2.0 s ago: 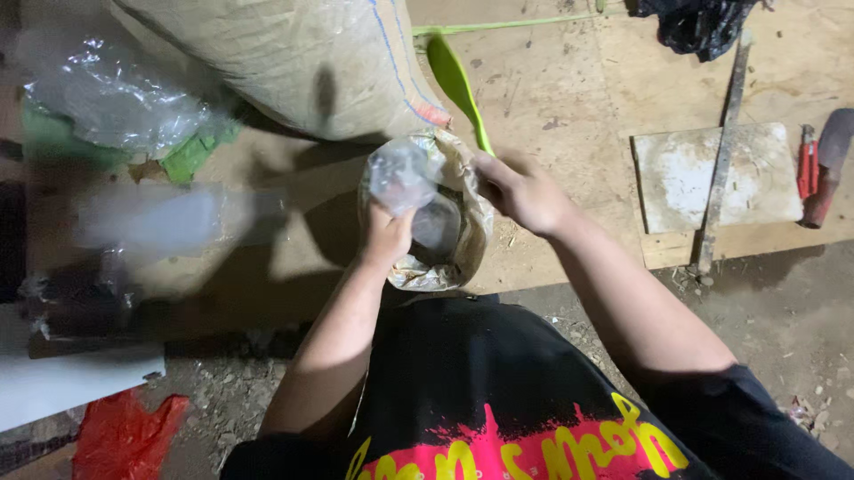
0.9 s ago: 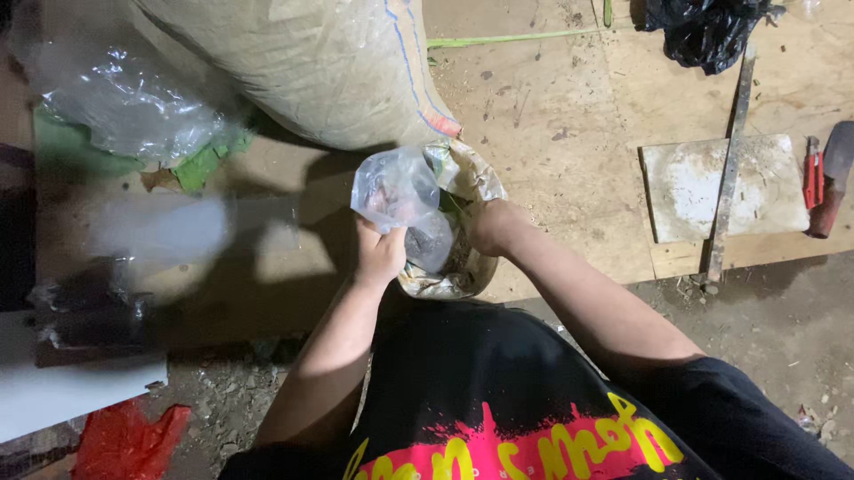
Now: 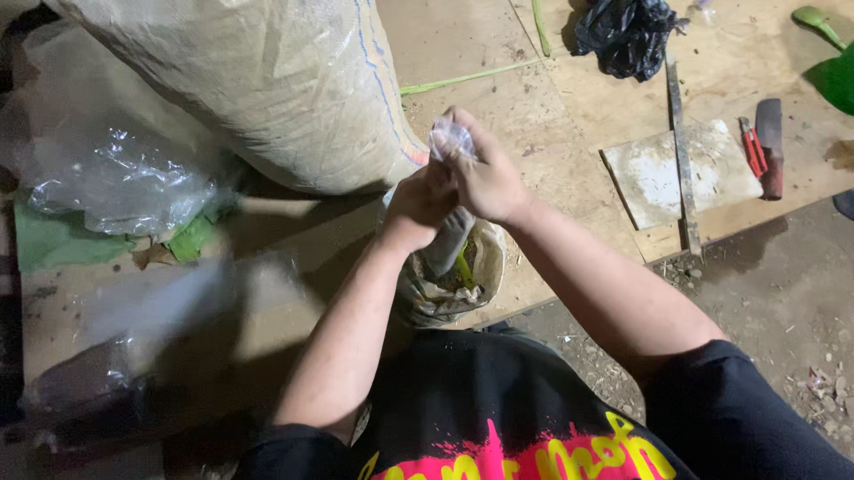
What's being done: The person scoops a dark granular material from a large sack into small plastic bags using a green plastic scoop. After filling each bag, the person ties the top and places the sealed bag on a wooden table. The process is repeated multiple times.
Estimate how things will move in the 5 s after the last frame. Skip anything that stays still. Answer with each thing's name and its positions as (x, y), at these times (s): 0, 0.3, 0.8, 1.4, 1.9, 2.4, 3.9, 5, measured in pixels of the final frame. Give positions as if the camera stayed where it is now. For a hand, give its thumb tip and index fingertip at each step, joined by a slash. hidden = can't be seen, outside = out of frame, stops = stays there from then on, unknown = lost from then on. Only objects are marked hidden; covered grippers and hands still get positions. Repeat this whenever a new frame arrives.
small plastic bag of dark granules: (448, 233) (452, 238) (449, 220) (443, 238) (452, 231) (453, 225) (457, 262) (463, 197)
left hand: (464, 189)/(455, 183) (467, 195)/(467, 183) (440, 160)/(444, 158) (470, 180)/(475, 182) (460, 188)/(466, 196) (429, 177)/(422, 132) (477, 222)/(478, 218) (468, 190)/(472, 164)
right hand: (439, 141)/(434, 123) (438, 140)/(436, 109) (437, 241)/(447, 172) (457, 148)/(449, 144) (470, 69)/(466, 101) (450, 171)/(443, 166) (475, 221)/(483, 195) (474, 188)/(486, 193)

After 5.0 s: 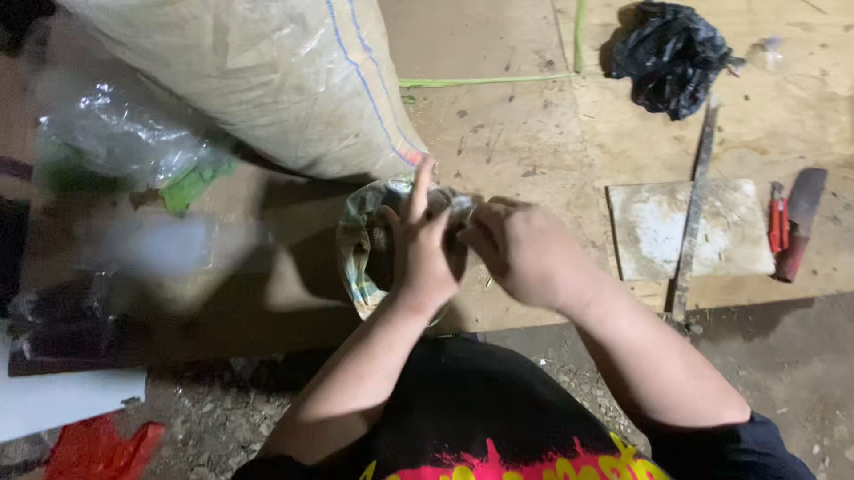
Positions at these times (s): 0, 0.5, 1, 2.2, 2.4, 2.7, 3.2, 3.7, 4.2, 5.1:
small plastic bag of dark granules: (455, 240) (475, 302) (442, 329) (390, 354) (404, 305) (401, 317) (404, 316) (410, 300) (407, 316) (406, 305)
left hand: (465, 230)/(475, 203) (470, 273)/(483, 260) (433, 298)/(454, 245) (409, 320)/(391, 265) (412, 313)/(401, 277) (409, 298)/(410, 287) (409, 288)/(412, 282) (410, 286)/(416, 281) (406, 279)/(409, 276) (400, 262)/(399, 262)
right hand: (467, 238)/(480, 244) (485, 272)/(475, 254) (451, 283)/(455, 283) (415, 321)/(412, 300) (426, 311)/(431, 286) (430, 306)/(430, 281) (431, 285)/(427, 284) (434, 272)/(423, 281) (429, 286)/(425, 279) (426, 277)/(415, 280)

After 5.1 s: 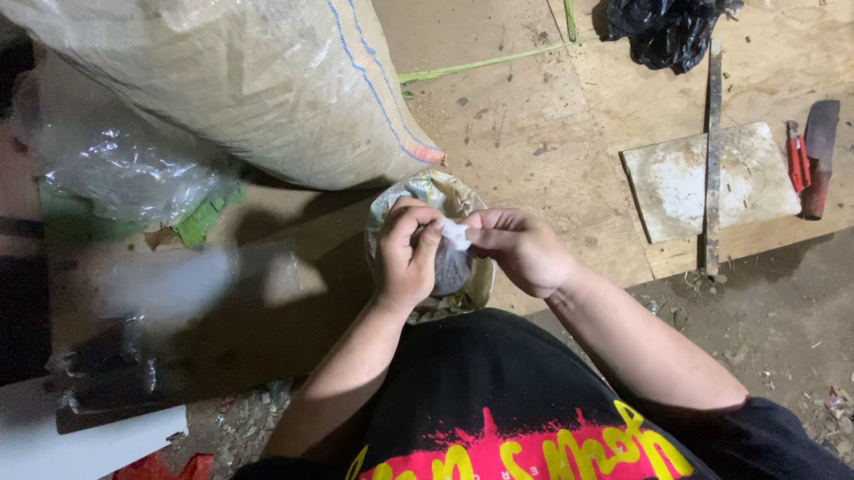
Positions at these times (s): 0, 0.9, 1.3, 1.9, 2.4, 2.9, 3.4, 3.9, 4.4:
small plastic bag of dark granules: (451, 264) (465, 250) (465, 255) (459, 254) (466, 264) (467, 268) (481, 278) (457, 296) (364, 333)
left hand: (442, 221)/(441, 222) (469, 222)/(471, 222) (464, 222)/(458, 218) (459, 206)/(455, 201) (467, 203)/(463, 201) (454, 198)/(453, 194) (447, 204)/(449, 197) (440, 295)/(405, 234) (380, 357)/(337, 303)
right hand: (467, 235)/(455, 241) (483, 237)/(478, 236) (477, 230)/(477, 214) (462, 233)/(463, 221) (461, 222)/(453, 219) (460, 231)/(450, 218) (463, 240)/(452, 235) (438, 245)/(437, 248) (362, 287)/(334, 264)

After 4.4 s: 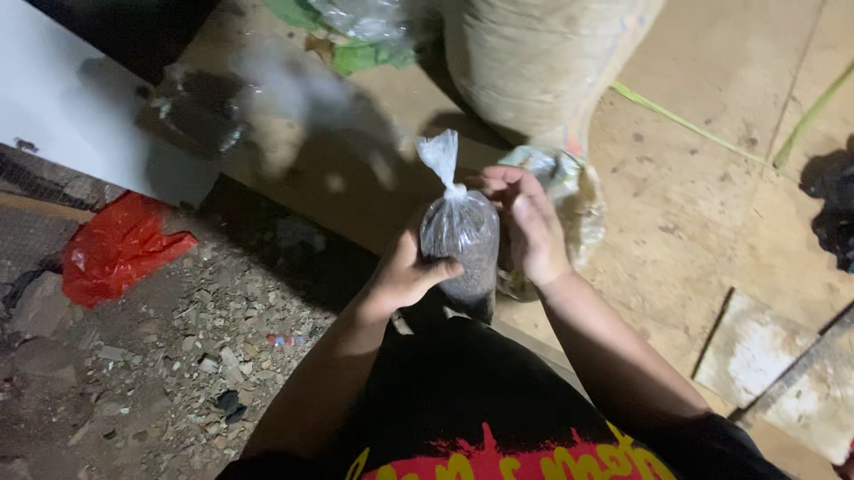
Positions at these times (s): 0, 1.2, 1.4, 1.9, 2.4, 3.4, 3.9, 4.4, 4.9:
small plastic bag of dark granules: (460, 243) (174, 155) (164, 143) (185, 102) (200, 58) (267, 77) (265, 82) (257, 78) (262, 62)
left hand: (463, 268)/(455, 205) (230, 190)/(229, 163) (227, 177)/(220, 155) (235, 155)/(217, 131) (247, 133)/(237, 118) (265, 156)/(225, 146) (273, 169)/(238, 164) (267, 167)/(242, 175) (253, 161)/(233, 164)
right hand: (516, 199)/(490, 171) (246, 221)/(250, 152) (243, 218)/(243, 143) (250, 168)/(259, 110) (242, 116)/(263, 69) (301, 110)/(310, 85) (297, 114)/(304, 88) (289, 116)/(305, 77) (322, 119)/(337, 87)

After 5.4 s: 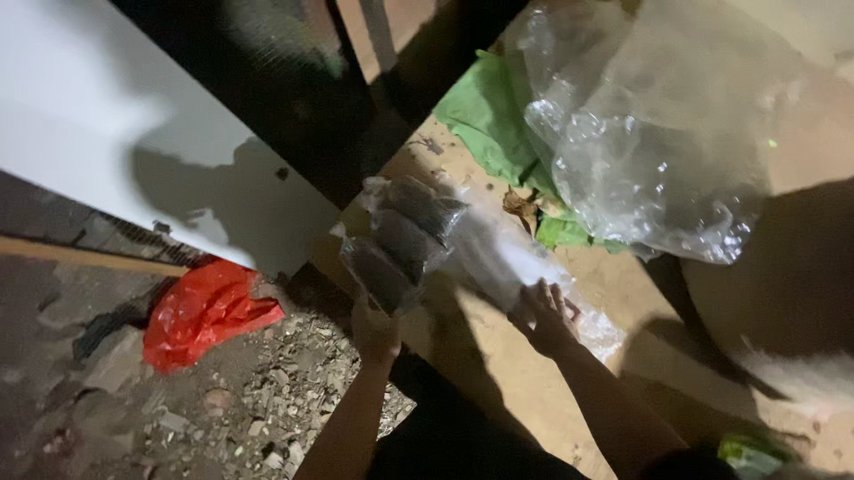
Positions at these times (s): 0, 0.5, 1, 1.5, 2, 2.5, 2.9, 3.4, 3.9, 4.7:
empty small clear plastic bag: hidden hidden hidden hidden (543, 267) (549, 283) (547, 297) (553, 287) (583, 312) (732, 414)
stack of flat clear plastic bags: (514, 267) (514, 267) (539, 268) (543, 268) (534, 254) (531, 260) (526, 267) (524, 265) (537, 280) (558, 304)
left hand: (406, 305)/(363, 287) (463, 275)/(456, 228) (468, 270)/(473, 226) (465, 268)/(469, 225) (480, 264)/(470, 234) (513, 268)/(513, 270) (524, 284)/(521, 284) (551, 303)/(542, 304) (519, 284)/(511, 293) (618, 296)/(619, 306)
right hand: (509, 320)/(521, 287) (497, 311)/(507, 273) (522, 313)/(534, 278) (552, 320)/(561, 296) (570, 316)/(568, 314) (569, 335)/(570, 328) (575, 333)/(580, 329) (590, 292)/(582, 288) (657, 327)/(643, 320) (762, 464)/(768, 470)

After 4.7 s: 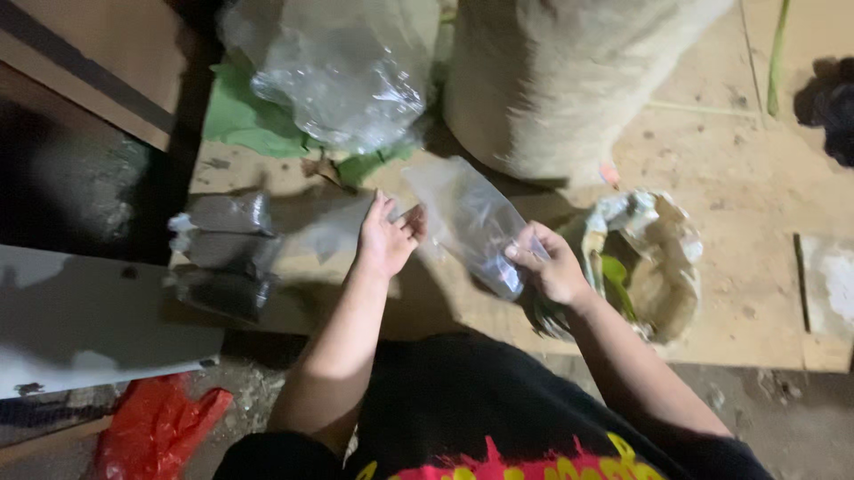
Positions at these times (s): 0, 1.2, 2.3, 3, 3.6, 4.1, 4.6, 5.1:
green plastic scoop: (615, 277) (615, 277) (615, 277) (615, 277) (615, 277) (616, 285) (580, 258) (564, 270)
empty small clear plastic bag: (474, 224) (481, 276) (522, 330) (557, 332) (614, 339) (584, 365) (565, 368) (573, 360)
stack of flat clear plastic bags: (344, 227) (404, 243) stops
left hand: (380, 194)/(394, 200) (480, 309)/(481, 274) (514, 311)/(517, 301) (548, 316)/(540, 309) (618, 315)/(618, 305) (562, 333)/(570, 319) (542, 336)/(552, 312) (563, 320)/(590, 274)
right hand: (508, 245)/(517, 246) (496, 286)/(496, 280) (542, 318)/(535, 331) (562, 357)/(575, 341) (619, 341)/(632, 331) (624, 270)/(630, 269) (588, 287)/(593, 282) (587, 310)/(588, 310)

